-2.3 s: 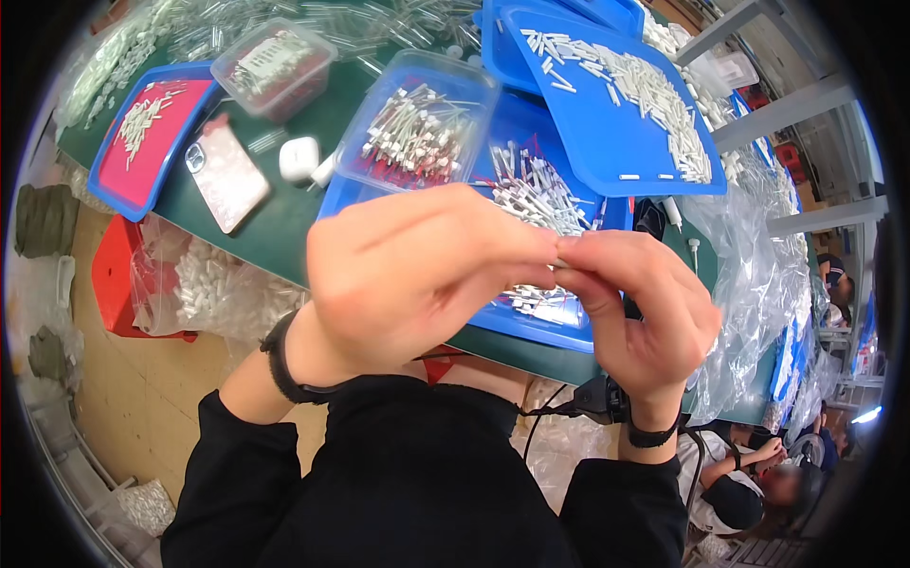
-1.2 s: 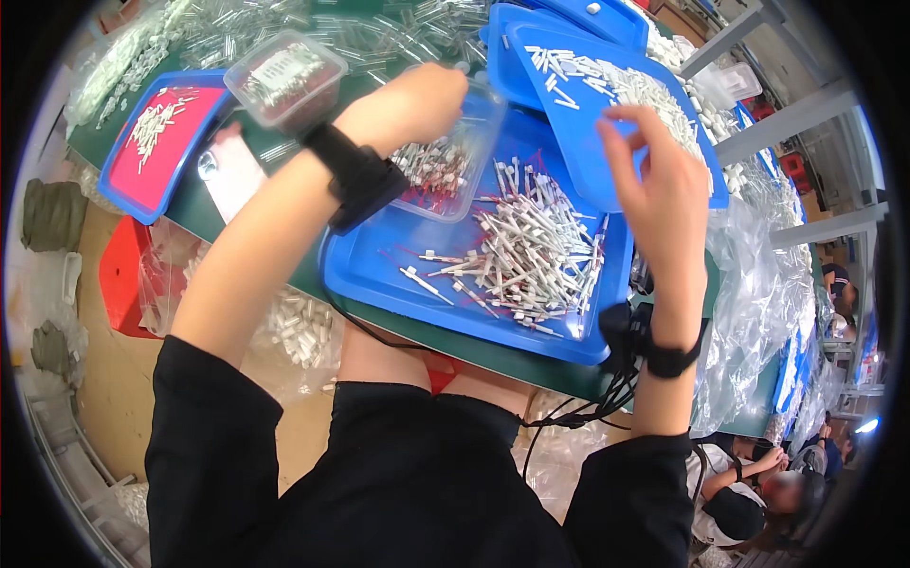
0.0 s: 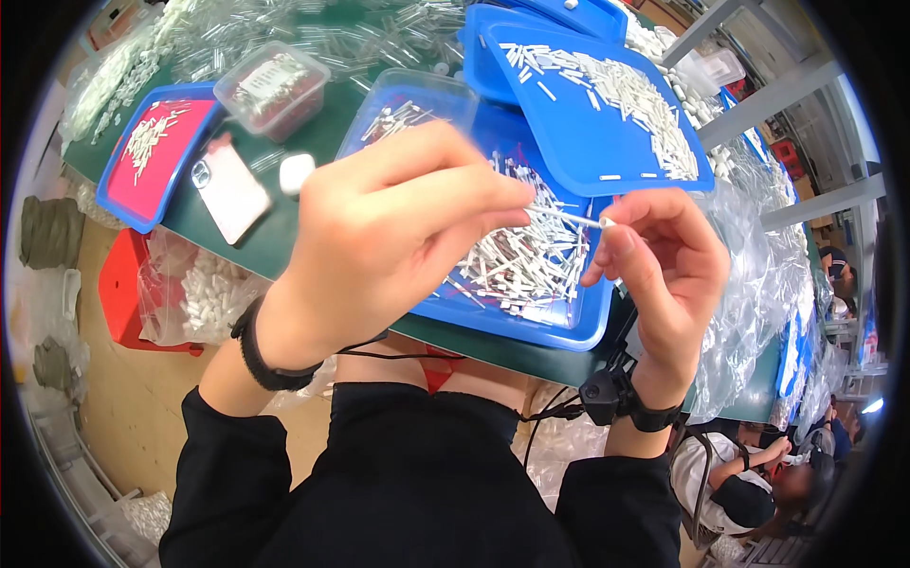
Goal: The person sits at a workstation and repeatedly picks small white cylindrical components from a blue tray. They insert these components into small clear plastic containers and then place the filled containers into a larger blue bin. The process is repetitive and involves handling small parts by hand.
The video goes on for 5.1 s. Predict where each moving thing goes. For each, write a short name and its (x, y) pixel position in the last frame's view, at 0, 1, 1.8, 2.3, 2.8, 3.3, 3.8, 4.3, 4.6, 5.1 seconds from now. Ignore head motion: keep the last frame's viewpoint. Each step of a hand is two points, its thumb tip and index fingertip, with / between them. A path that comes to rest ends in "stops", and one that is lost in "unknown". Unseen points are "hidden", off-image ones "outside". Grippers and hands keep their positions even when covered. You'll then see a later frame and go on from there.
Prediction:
white stem with red wire: (557, 214) (538, 261) hidden hidden hidden hidden hidden hidden hidden hidden
short white sleeve: (607, 223) (556, 266) hidden hidden hidden hidden hidden hidden hidden hidden
white stem with red wire: hidden hidden hidden hidden (503, 148) (566, 235) (527, 242) (524, 271) hidden hidden
short white sleeve: hidden hidden hidden hidden (579, 158) (577, 236) (544, 245) hidden hidden hidden
left hand: (493, 211)/(524, 188) (481, 252)/(512, 243) (422, 137)/(413, 119) (392, 137)/(398, 128) (468, 156)/(489, 144) (507, 249)/(554, 236) (483, 239)/(504, 221) (494, 313)/(509, 298) (457, 192)/(476, 143) (389, 146)/(375, 149)
right hand: (599, 237)/(607, 216) (561, 273)/(571, 262) (547, 194)/(573, 168) (547, 109)/(541, 91) (590, 168)/(580, 143) (585, 250)/(585, 227) (553, 249)/(561, 241) (521, 293)/(528, 253) (526, 244)/(539, 186) (541, 95)/(526, 76)

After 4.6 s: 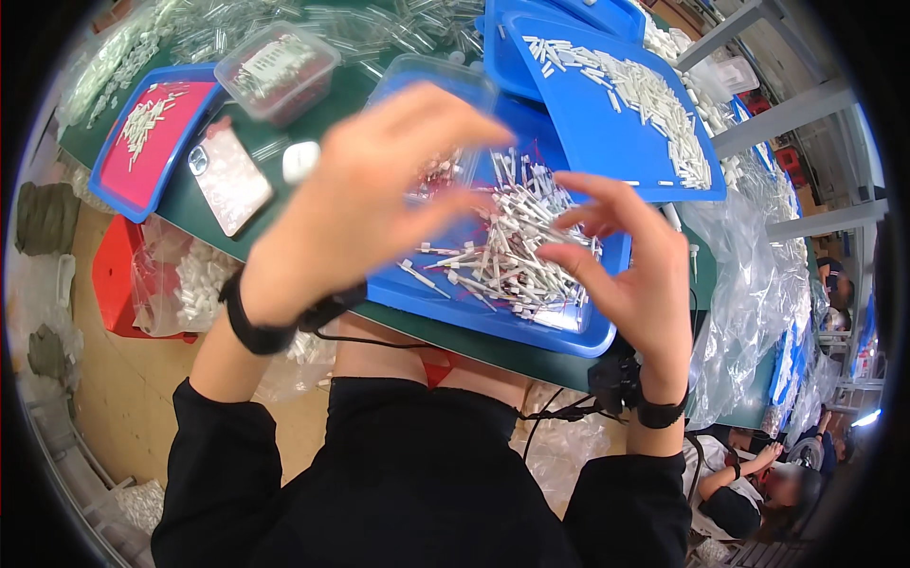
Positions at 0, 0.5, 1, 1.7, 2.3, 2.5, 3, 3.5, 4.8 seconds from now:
white stem with red wire: hidden hidden (496, 156) (586, 270) (559, 270) (550, 282) hidden hidden hidden
short white sleeve: hidden hidden hidden (636, 273) (568, 274) (556, 282) hidden hidden hidden
left hand: (477, 192)/(502, 140) (396, 135)/(381, 138) (453, 172)/(467, 150) (506, 274)/(534, 255) (515, 275)/(544, 265) (518, 278)/(536, 269) (475, 259)/(530, 178) (390, 141)/(389, 136) (507, 287)/(541, 271)
right hand: (548, 251)/(564, 190) (559, 90)/(545, 68) (585, 137)/(591, 132) (616, 277)/(616, 251) (579, 283)/(584, 264) (563, 287)/(570, 272) (543, 240)/(544, 186) (574, 129)/(576, 116) (642, 324)/(638, 304)

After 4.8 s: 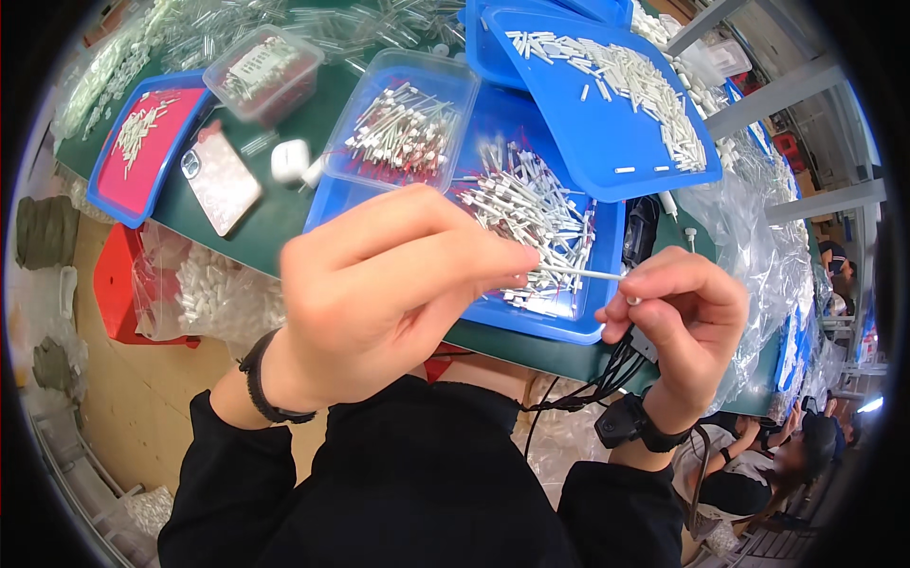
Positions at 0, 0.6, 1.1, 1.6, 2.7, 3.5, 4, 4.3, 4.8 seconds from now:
white stem with red wire: (572, 271) (550, 271) (531, 283) hidden hidden hidden hidden hidden hidden
short white sleeve: (633, 298) (576, 272) (541, 284) hidden hidden hidden hidden hidden hidden
white stem with red wire: hidden hidden hidden hidden hidden hidden (434, 66) (456, 52) (566, 213)
short white sleeve: hidden hidden hidden hidden (659, 116) (627, 171) (623, 181) (619, 188) (610, 206)
left hand: (487, 267)/(518, 247) (488, 270)/(515, 258) (493, 278)/(510, 262) (470, 241)/(485, 201) (374, 126)/(367, 120) (392, 104)/(387, 100) (421, 75)/(419, 65) (441, 74)/(440, 58) (493, 222)/(526, 204)
right hand: (630, 303)/(624, 281) (585, 270)/(589, 255) (528, 297)/(545, 262) (540, 240)/(548, 226) (634, 111)/(635, 93) (634, 187)/(639, 163) (597, 488)/(597, 497) (625, 477)/(626, 474) (619, 215)/(619, 177)

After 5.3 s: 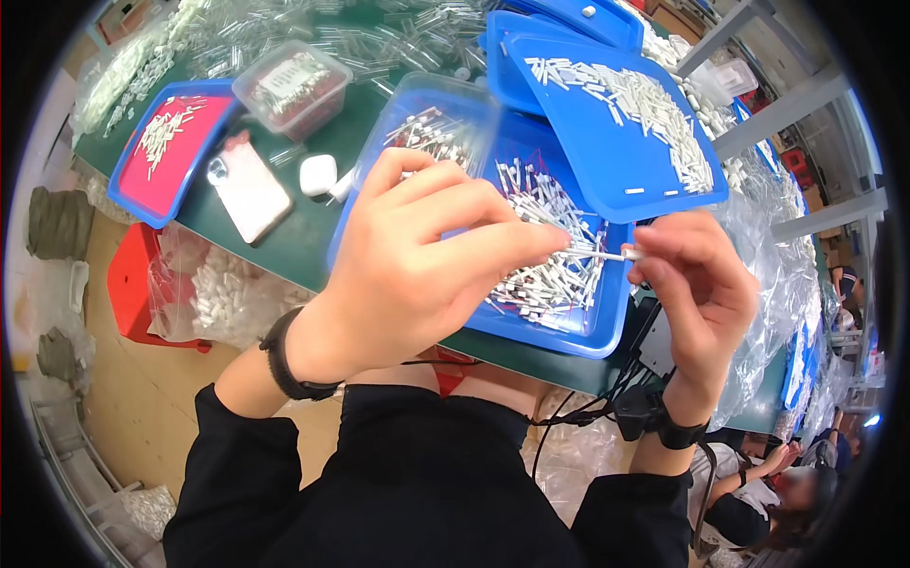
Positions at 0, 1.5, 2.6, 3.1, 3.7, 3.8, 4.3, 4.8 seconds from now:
white stem with red wire: (590, 254) (542, 263) hidden hidden hidden hidden hidden hidden
short white sleeve: (630, 253) (554, 264) hidden hidden hidden hidden hidden hidden
white stem with red wire: hidden hidden hidden (492, 184) (552, 267) (556, 271) (526, 285) (531, 289)
short white sleeve: (634, 190) (634, 190) hidden hidden (592, 272) (600, 277) (541, 284) (532, 289)
left hand: (509, 251)/(546, 236) (513, 268)/(533, 254) (399, 144)/(399, 145) (451, 189)/(465, 166) (482, 265)/(505, 253) (478, 271)/(503, 253) (513, 286)/(520, 268) (487, 293)/(507, 272)
right hand: (642, 263)/(644, 230) (565, 272)/(570, 260) (615, 175)/(623, 169) (613, 185)/(627, 185) (597, 278)/(593, 262) (600, 286)/(593, 267) (555, 289)/(555, 277) (547, 300)/(551, 282)

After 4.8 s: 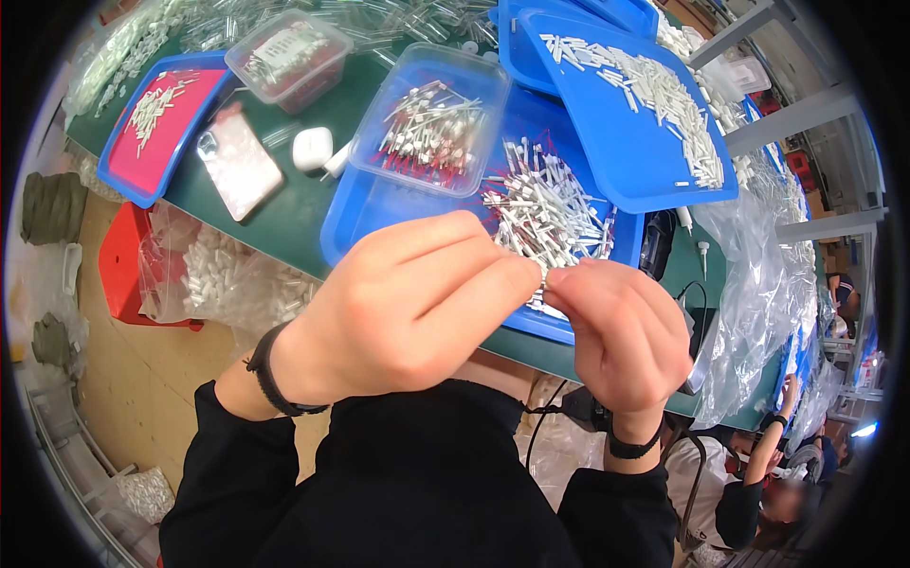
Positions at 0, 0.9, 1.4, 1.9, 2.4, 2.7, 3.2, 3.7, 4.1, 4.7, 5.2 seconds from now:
white stem with red wire: hidden hidden hidden (509, 206) (558, 258) (543, 240) (522, 244) hidden hidden hidden hidden
short white sleeve: hidden hidden hidden (590, 195) (596, 268) (561, 243) (528, 246) hidden hidden hidden hidden
white stem with red wire: hidden hidden hidden hidden hidden hidden hidden hidden (452, 98) (487, 122) (508, 159)
left hand: (494, 283)/(519, 263) (482, 180)/(500, 116) (413, 112)/(403, 111) (476, 214)/(493, 198) (496, 254)/(524, 237) (502, 238)/(528, 221) (481, 240)/(506, 240) (427, 132)/(426, 114) (426, 105)/(425, 97) (452, 122)/(468, 111) (459, 174)/(488, 157)
right hand: (560, 293)/(566, 274) (554, 184)/(556, 141) (579, 114)/(584, 112) (597, 208)/(585, 188) (593, 275)/(588, 246) (572, 250)/(577, 238) (533, 257)/(543, 239) (639, 90)/(641, 69) (606, 108)/(603, 92) (612, 120)/(609, 108) (627, 122)/(617, 106)

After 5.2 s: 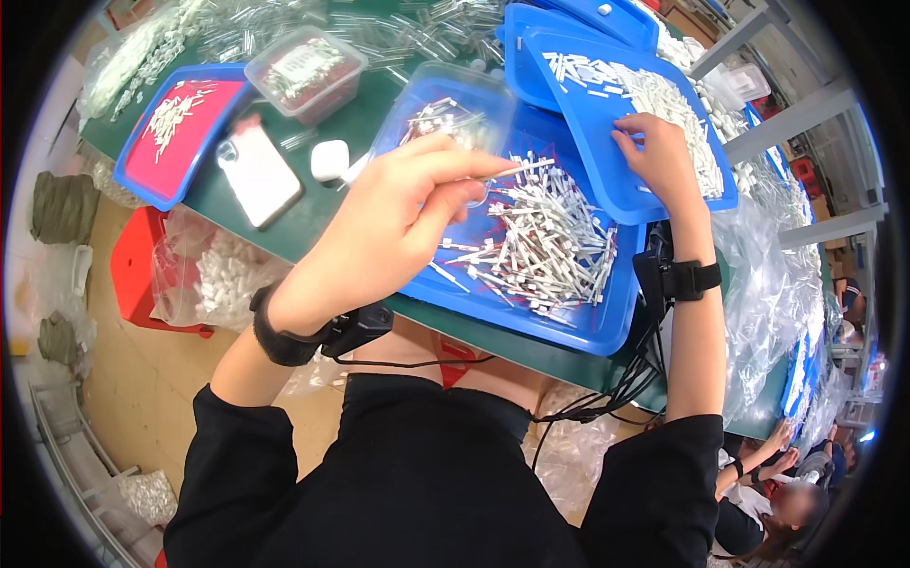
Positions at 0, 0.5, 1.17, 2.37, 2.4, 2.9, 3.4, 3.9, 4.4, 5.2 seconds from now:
white stem with red wire: (515, 170) (562, 217) (573, 262) (531, 262) (532, 260) hidden hidden hidden hidden hidden
short white sleeve: hidden (635, 208) (611, 269) hidden hidden hidden hidden hidden hidden hidden
white stem with red wire: hidden hidden hidden hidden hidden hidden (485, 113) (508, 145) (572, 233) (558, 258)
short white sleeve: hidden hidden (650, 191) (650, 191) (650, 191) (650, 191) (650, 191) (641, 211) (629, 237) (567, 260)
left hand: (470, 185)/(496, 169) (480, 224)/(511, 208) (470, 249)/(526, 239) (505, 254)/(523, 239) (503, 253)/(522, 239) (489, 169)/(511, 141) (469, 137)/(471, 123) (484, 165)/(487, 162) (501, 234)/(523, 216) (529, 263)/(533, 248)
right hand: (629, 135)/(619, 120) (636, 222)/(641, 171) (614, 281)/(634, 253) (554, 260)/(550, 244) (552, 260)/(546, 245) (665, 187)/(661, 152) (646, 177)/(642, 158) (649, 171)/(651, 163) (618, 244)/(613, 222) (575, 266)/(586, 251)

